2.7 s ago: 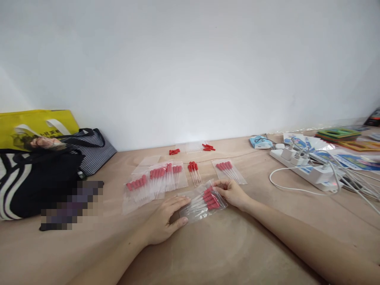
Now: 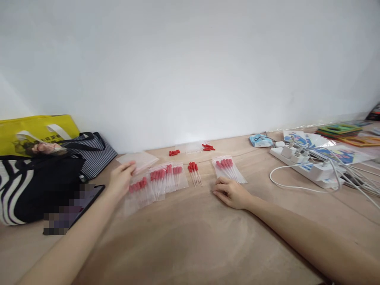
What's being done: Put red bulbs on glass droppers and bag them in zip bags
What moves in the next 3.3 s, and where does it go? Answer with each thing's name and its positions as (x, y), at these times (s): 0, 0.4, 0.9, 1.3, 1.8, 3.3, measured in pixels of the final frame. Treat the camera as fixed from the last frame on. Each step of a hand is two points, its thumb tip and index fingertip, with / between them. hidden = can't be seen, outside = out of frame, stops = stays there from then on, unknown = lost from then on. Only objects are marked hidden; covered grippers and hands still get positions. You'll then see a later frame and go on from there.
empty clear zip bag: (138, 168) (181, 208) (185, 208) (187, 208) (188, 208) (195, 208)
right hand: (216, 193)/(213, 196) (217, 193)/(213, 196) (213, 209)/(207, 208) (212, 214)/(204, 211) (214, 235)/(200, 219) (220, 157)/(222, 163)

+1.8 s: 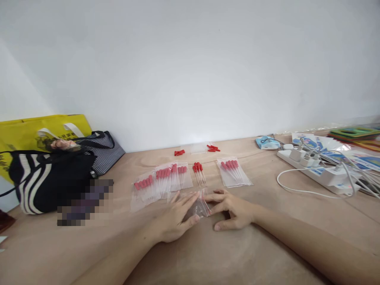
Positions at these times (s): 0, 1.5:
right hand: (218, 234)/(204, 218) (225, 157)/(227, 163)

